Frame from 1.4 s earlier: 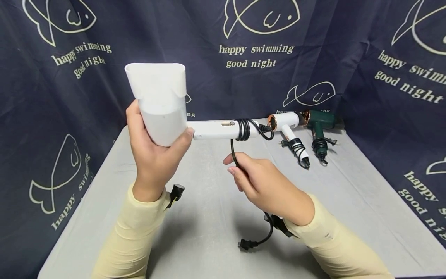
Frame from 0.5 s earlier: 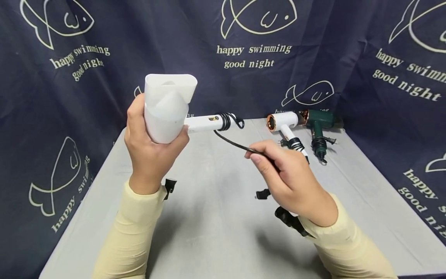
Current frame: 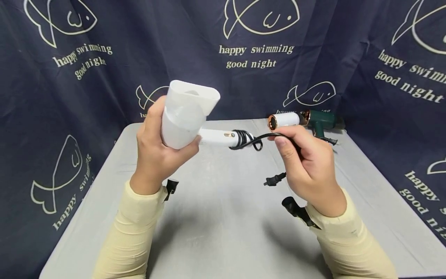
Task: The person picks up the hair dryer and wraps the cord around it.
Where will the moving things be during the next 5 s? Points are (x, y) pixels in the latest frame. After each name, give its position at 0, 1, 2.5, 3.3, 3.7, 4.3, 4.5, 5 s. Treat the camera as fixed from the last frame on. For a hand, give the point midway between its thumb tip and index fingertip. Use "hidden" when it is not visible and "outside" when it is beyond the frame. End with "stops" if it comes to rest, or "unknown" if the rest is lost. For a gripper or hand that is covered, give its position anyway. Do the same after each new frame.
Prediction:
white hair dryer with flat nozzle and black cord: (185, 126) (183, 139) (160, 121) (159, 117) (163, 118) (178, 126) (189, 131) (191, 136)
left hand: (189, 118) (191, 134) (171, 114) (168, 108) (169, 108) (185, 116) (192, 123) (197, 129)
right hand: (277, 136) (273, 129) (232, 168) (233, 177) (242, 175) (260, 155) (263, 154) (265, 147)

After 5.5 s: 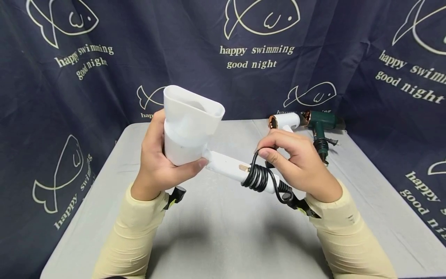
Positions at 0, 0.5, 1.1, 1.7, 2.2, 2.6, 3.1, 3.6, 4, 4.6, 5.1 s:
white hair dryer with flat nozzle and black cord: (189, 139) (179, 132) (168, 123) (173, 123) (178, 124) (194, 126) (201, 133) (201, 128) (206, 128) (229, 127) (248, 125)
left hand: (197, 135) (188, 128) (178, 116) (180, 114) (185, 115) (197, 118) (205, 127) (207, 128) (213, 131) (203, 125) (215, 136)
right hand: (263, 153) (249, 156) (236, 159) (238, 167) (237, 163) (244, 163) (249, 144) (237, 156) (234, 163) (241, 153) (255, 143)

